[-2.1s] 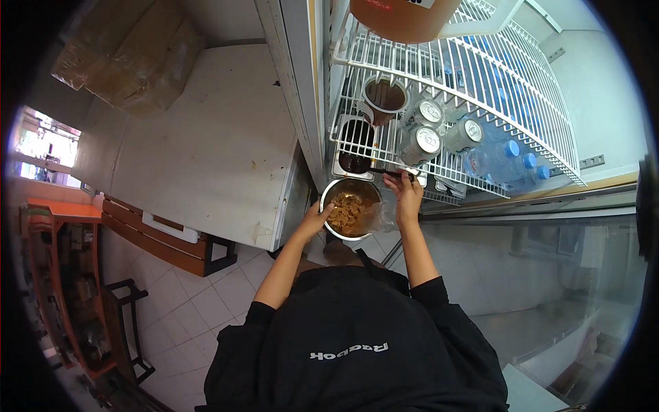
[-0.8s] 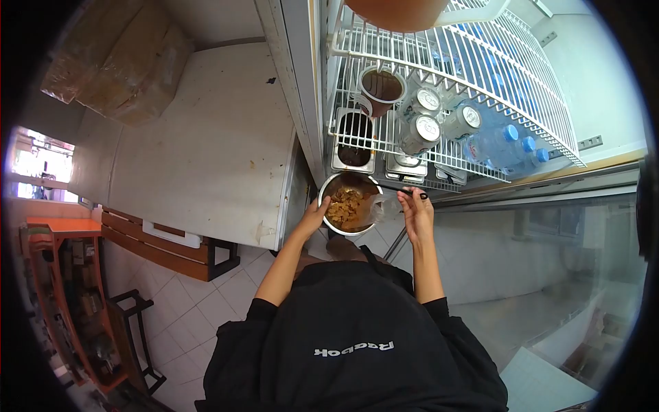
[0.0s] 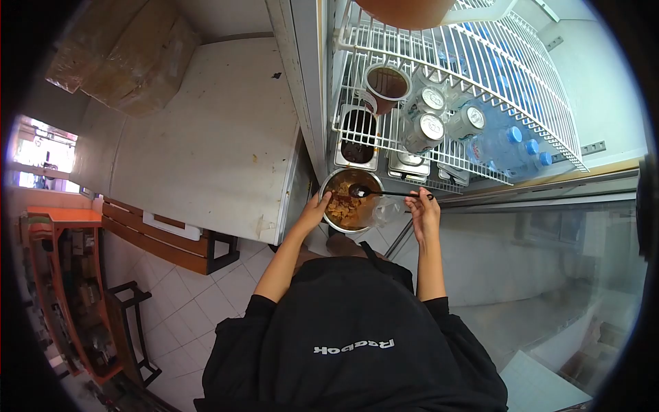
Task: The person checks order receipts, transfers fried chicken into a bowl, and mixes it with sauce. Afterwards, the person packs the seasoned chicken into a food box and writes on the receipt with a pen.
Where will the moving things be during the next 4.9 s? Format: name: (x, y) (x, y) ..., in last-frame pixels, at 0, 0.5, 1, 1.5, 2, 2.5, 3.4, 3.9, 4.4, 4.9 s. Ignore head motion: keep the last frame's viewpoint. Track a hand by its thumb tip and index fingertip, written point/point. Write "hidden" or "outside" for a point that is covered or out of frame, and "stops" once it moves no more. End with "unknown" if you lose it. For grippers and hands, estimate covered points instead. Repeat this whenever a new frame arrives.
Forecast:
steel mixing bowl: (352, 200) (353, 199) (351, 198) (350, 196) (349, 194) (349, 193) (348, 200) (347, 204) (327, 211) (242, 209)
long black spoon: (389, 194) (387, 190) (389, 161) (376, 151) (384, 154) (380, 191) (384, 189) (386, 166) hidden hidden
steel container lid: (410, 164) (410, 164) (410, 164) (410, 164) (410, 164) (410, 164) (410, 164) (410, 164) (409, 162) (351, 144)
left hand: (329, 192)/(330, 190) (329, 191)/(330, 188) (328, 189)/(328, 186) (327, 187)/(328, 185) (326, 185)/(327, 185) (324, 187)/(326, 186) (321, 194)/(324, 193) (320, 198)/(322, 196) (295, 209)/(297, 204) (215, 224)/(224, 222)
right hand: (423, 191)/(419, 188) (414, 194)/(412, 190) (419, 168)/(415, 166) (385, 148)/(381, 151) (414, 161)/(408, 159) (411, 185)/(411, 177) (414, 189)/(409, 185) (418, 175)/(414, 172) (404, 145)/(413, 135) (364, 137)/(375, 134)

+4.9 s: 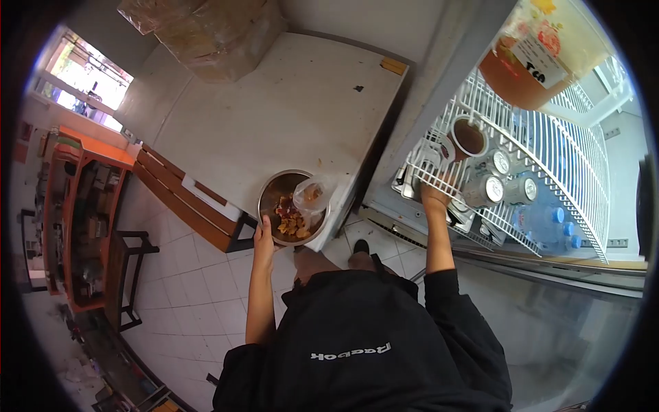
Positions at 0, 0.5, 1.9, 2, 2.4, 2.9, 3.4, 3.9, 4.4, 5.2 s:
steel mixing bowl: (292, 207) (264, 180) (266, 177) (266, 177) (266, 177) (266, 177) (266, 177) (266, 177) (266, 177) (258, 178)
glass refrigerator door: (541, 335) (501, 340) (364, 194) stops
left hand: (266, 215)/(272, 215) (231, 164)/(234, 164) (203, 177)/(204, 169) (208, 186)/(209, 172) (231, 229)/(232, 204) (228, 238)/(225, 215) (211, 205)/(207, 197) (211, 218)/(199, 201) (218, 227)/(217, 219) (224, 188)/(227, 174)
right hand: (427, 175)/(437, 175) (357, 286)/(354, 289) (211, 179)/(213, 171) (219, 177)/(219, 176) (261, 161)/(248, 159) (248, 147)/(245, 138) (234, 179)/(241, 165) (238, 141)/(237, 128) (238, 176)/(251, 157) (244, 184)/(252, 164)

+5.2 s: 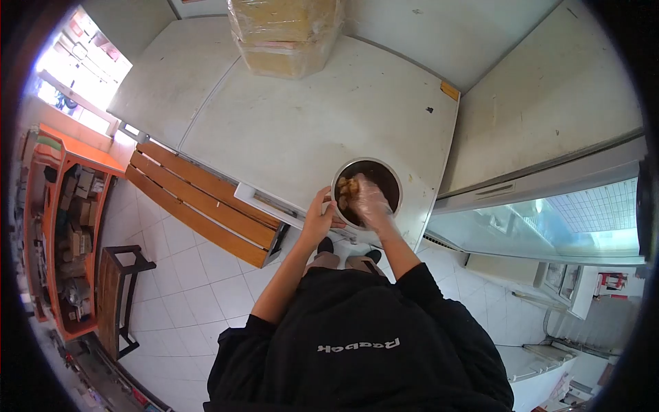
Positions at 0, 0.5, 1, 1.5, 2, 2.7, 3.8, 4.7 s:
left hand: (334, 203)/(331, 187) (336, 203)/(332, 187) (395, 252)/(381, 244) (392, 256)/(382, 255) (332, 209)/(329, 205) (333, 202)/(334, 194) (337, 206)/(335, 195) (341, 209)/(338, 193)
right hand: (350, 199)/(360, 177) (353, 209)/(358, 185) (387, 181)/(384, 177) (352, 207)/(361, 177) (363, 197)/(369, 180) (357, 199)/(362, 173) (367, 203)/(369, 186) (356, 206)/(365, 185)

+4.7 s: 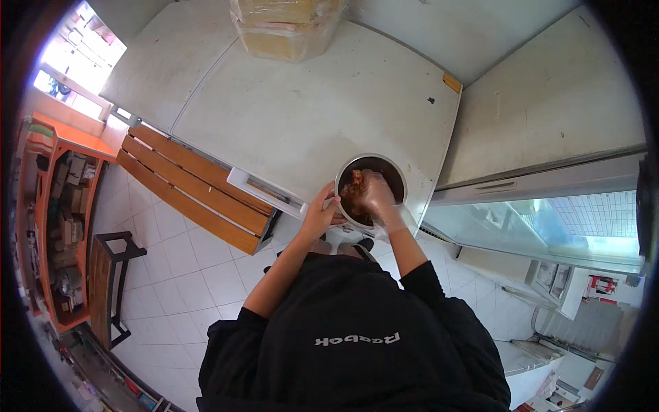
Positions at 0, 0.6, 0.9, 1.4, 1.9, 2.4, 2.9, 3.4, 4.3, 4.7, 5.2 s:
steel mixing bowl: (371, 190) (374, 189) (373, 189) (376, 190) (375, 189) (363, 193) (240, 291) (186, 410) outside outside outside
left hand: (338, 197)/(335, 181) (342, 199)/(339, 182) (341, 199)/(340, 182) (343, 199)/(341, 183) (351, 194)/(346, 181) (342, 206)/(331, 192) (235, 313)/(227, 299) outside/(192, 410) outside outside outside
right hand: (353, 194)/(363, 173) (352, 195)/(364, 176) (366, 203)/(369, 181) (371, 192)/(376, 174) (358, 198)/(368, 174) (368, 199)/(357, 172) (242, 293)/(225, 283) (195, 401)/(183, 402) outside outside outside

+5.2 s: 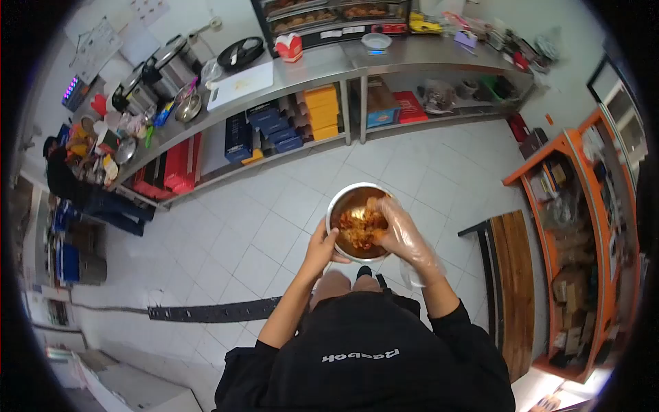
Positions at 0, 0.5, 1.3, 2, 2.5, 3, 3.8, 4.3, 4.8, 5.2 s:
steel mixing bowl: (362, 221) (318, 99) (309, 54) stops
left hand: (336, 231)/(336, 217) (301, 107)/(299, 104) (298, 60)/(295, 61) (299, 55)/(294, 56) (299, 56)/(295, 58) (300, 55)/(297, 57) (300, 56)/(297, 58) (301, 56)/(298, 58) (298, 49)/(298, 56) (293, 53)/(297, 61)
right hand: (375, 234)/(373, 208) (320, 107)/(316, 95) (312, 54)/(309, 53) (307, 52)/(304, 47) (307, 62)/(307, 57) (311, 50)/(307, 47) (310, 48)/(306, 44) (312, 54)/(306, 48) (309, 62)/(306, 57) (308, 55)/(306, 54)

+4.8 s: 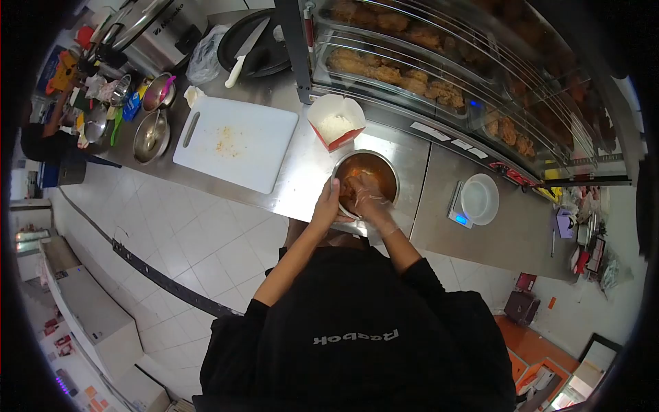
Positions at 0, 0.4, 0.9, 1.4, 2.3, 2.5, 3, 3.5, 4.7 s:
steel mixing bowl: (364, 184) (359, 184) (351, 179) (351, 179) (351, 179) (351, 177) (361, 177) (353, 178) (353, 178)
left hand: (339, 181)/(336, 175) (326, 174)/(331, 176) (305, 142)/(302, 141) (317, 123)/(312, 111) (309, 154)/(309, 152) (323, 175)/(324, 166) (329, 169)/(337, 173) (312, 163)/(317, 164) (352, 222)/(363, 216)
right hand: (347, 200)/(351, 179) (353, 185)/(355, 167) (375, 161)/(371, 150) (339, 102)/(349, 84) (350, 119)/(354, 111) (356, 173)/(364, 168) (338, 185)/(341, 173) (357, 135)/(354, 123) (370, 171)/(367, 171)

